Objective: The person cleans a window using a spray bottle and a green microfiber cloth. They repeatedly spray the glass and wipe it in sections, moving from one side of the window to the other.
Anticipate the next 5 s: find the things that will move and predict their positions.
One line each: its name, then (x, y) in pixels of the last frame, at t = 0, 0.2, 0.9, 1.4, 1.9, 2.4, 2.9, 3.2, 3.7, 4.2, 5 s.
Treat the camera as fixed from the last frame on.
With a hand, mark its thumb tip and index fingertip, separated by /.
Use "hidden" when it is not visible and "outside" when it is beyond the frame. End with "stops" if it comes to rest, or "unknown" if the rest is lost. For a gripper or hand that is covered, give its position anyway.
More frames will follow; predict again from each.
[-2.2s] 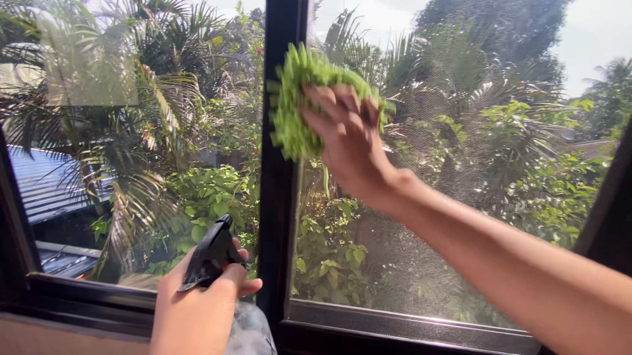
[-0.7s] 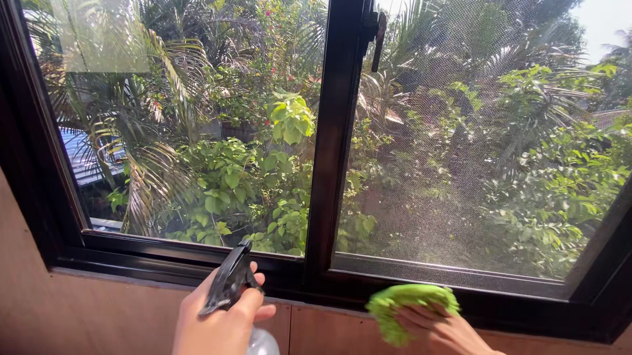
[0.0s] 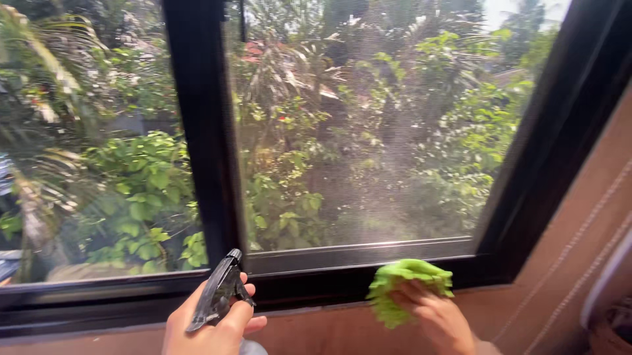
clear spray bottle with black trigger: (229, 311) (248, 308) (312, 297) (367, 269) (354, 257) (261, 243) (138, 269) (74, 288) (83, 217) (101, 76) (85, 37)
green microfiber cloth: (407, 288) (473, 295) (495, 269) (573, 89) outside (526, 95) (417, 31) (311, 84) (300, 71) outside outside
left hand: (241, 297)/(242, 278) (266, 301)/(263, 281) (330, 302)/(322, 282) (383, 254)/(378, 234) (369, 237)/(366, 223) (269, 199)/(270, 185) (146, 209)/(150, 189) (77, 220)/(85, 202) (64, 148)/(75, 160) outside/(109, 17) outside
right hand: (418, 312)/(395, 294) (474, 324)/(465, 289) (509, 304)/(502, 262) (567, 116)/(592, 60) (601, 14)/outside (517, 120)/(522, 71) (406, 54)/outside (313, 104)/(286, 57) (322, 70)/outside outside outside

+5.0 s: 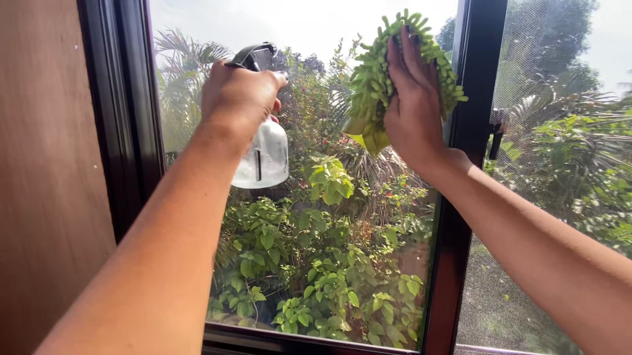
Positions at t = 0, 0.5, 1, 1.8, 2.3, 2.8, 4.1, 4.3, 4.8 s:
clear spray bottle with black trigger: (260, 126) (216, 62) (218, 68) (272, 68) (294, 81) (213, 140) (313, 202) (319, 202) (318, 235)
green microfiber cloth: (400, 84) (399, 84) (399, 88) (403, 90) (407, 90) (404, 94) (408, 160) (409, 170) (383, 248)
left hand: (281, 80)/(273, 87) (255, 21)/(254, 31) (252, 22)/(247, 29) (308, 14)/(299, 21) (324, 25)/(314, 32) (235, 101)/(231, 107) (338, 159)/(331, 174) (346, 161)/(340, 177) (339, 185)/(331, 198)
right hand: (405, 93)/(390, 40) (404, 101)/(386, 49) (402, 107)/(387, 57) (408, 109)/(388, 61) (410, 111)/(390, 61) (404, 112)/(383, 65) (418, 182)/(392, 141) (423, 198)/(398, 153) (393, 274)/(370, 231)

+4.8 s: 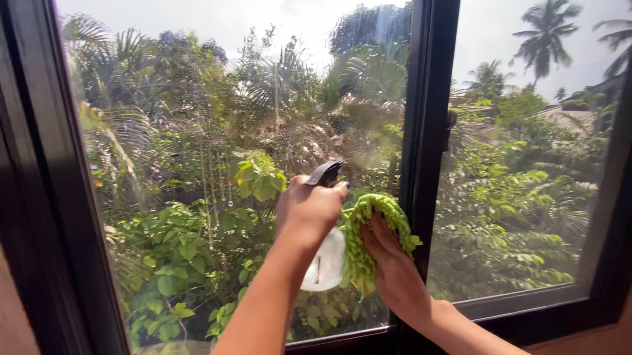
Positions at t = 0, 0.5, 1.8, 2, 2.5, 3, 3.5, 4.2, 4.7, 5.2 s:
clear spray bottle with black trigger: (326, 237) (210, 270) outside outside outside outside outside outside outside (214, 324)
green microfiber cloth: (375, 240) (370, 214) (266, 287) (316, 244) (197, 297) (364, 296) (267, 316) (309, 312) (349, 206) (350, 199)
left hand: (344, 185)/(332, 199) (233, 211)/(226, 223) (139, 323)/(122, 325) (96, 347)/(82, 350) (137, 321)/(133, 332) (136, 322)/(126, 327) outside outside (197, 339)/(196, 351) (234, 263)/(226, 273)
right hand: (386, 262)/(362, 226) (369, 230)/(349, 197) (274, 308)/(239, 279) (308, 270)/(289, 233) (205, 325)/(167, 297) (372, 320)/(347, 291) outside/(242, 315) (317, 349)/(286, 313) (344, 240)/(330, 197) (334, 233)/(338, 184)

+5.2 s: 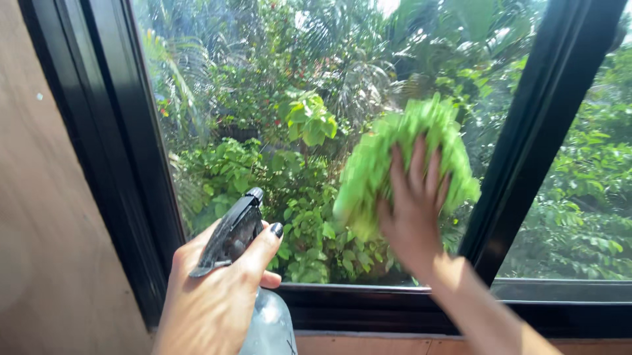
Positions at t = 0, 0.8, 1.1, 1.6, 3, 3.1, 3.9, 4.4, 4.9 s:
clear spray bottle with black trigger: (252, 286) (293, 196) (254, 225) (204, 266) (217, 120) (211, 124) (196, 116) (191, 126) (132, 143)
green microfiber cloth: (407, 166) outside (368, 70) (503, 34) outside outside outside (322, 60) outside
left hand: (273, 229)/(266, 235) (322, 132)/(306, 130) (281, 156)/(271, 167) (229, 208)/(223, 207) (245, 46)/(244, 65) (234, 52)/(234, 65) (229, 51)/(224, 69) (232, 67)/(224, 76) (149, 69)/(152, 73)
right hand: (383, 201)/(395, 147) outside (343, 121)/(343, 49) (464, 75)/outside outside (323, 45)/outside outside (312, 106)/(282, 38) (389, 34)/outside

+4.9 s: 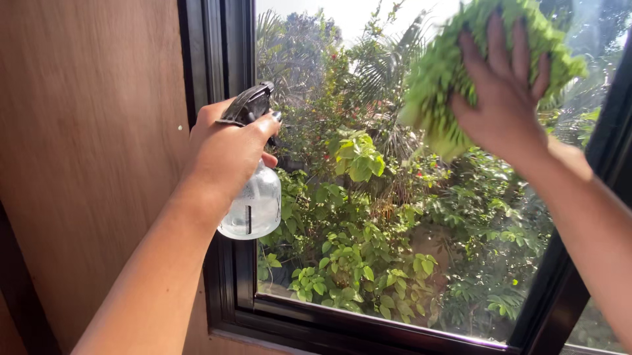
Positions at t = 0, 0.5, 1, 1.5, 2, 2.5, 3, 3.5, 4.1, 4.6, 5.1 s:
clear spray bottle with black trigger: (253, 168) (227, 196) (230, 197) (311, 169) (345, 159) (590, 214) outside (582, 206) (604, 221) outside outside
green microfiber cloth: (489, 74) (312, 101) (308, 115) (328, 103) (326, 116) (337, 134) (392, 93) (387, 114) (377, 199) (448, 41) (479, 110)
left hand: (274, 121)/(272, 122) (241, 141)/(239, 139) (249, 145)/(246, 156) (299, 100)/(307, 106) (354, 108)/(355, 104) (385, 166)/(363, 126) (438, 126)/(423, 84) (420, 160)/(409, 109) (403, 246)/(403, 198) (491, 60)/(489, 6) (499, 160)/(507, 109)
right hand: (448, 98)/(463, 31) (293, 129)/(279, 77) (300, 149)/(277, 101) (316, 162)/(310, 113) (328, 166)/(344, 105) (600, 204)/(549, 140) outside/(597, 211) (556, 167)/(524, 160) (582, 189)/(543, 173) (628, 177)/(584, 154) outside/(627, 168)

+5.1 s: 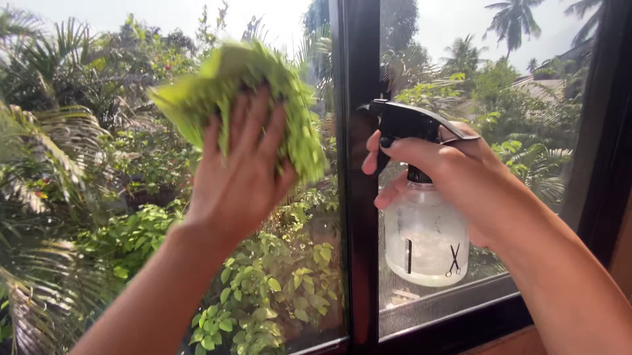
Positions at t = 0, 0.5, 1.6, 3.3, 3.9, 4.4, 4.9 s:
clear spray bottle with black trigger: (423, 193) (425, 193) (426, 186) (434, 83) outside outside outside
green microfiber cloth: (247, 110) (280, 182) (267, 109) hidden outside outside outside
left hand: (287, 160)/(275, 104) (309, 239)/(313, 179) (304, 172)/(298, 106) outside outside outside outside
right hand: (392, 143)/(376, 146) (390, 146)/(369, 144) (387, 138)/(365, 136) (396, 18)/(369, 7) outside outside outside

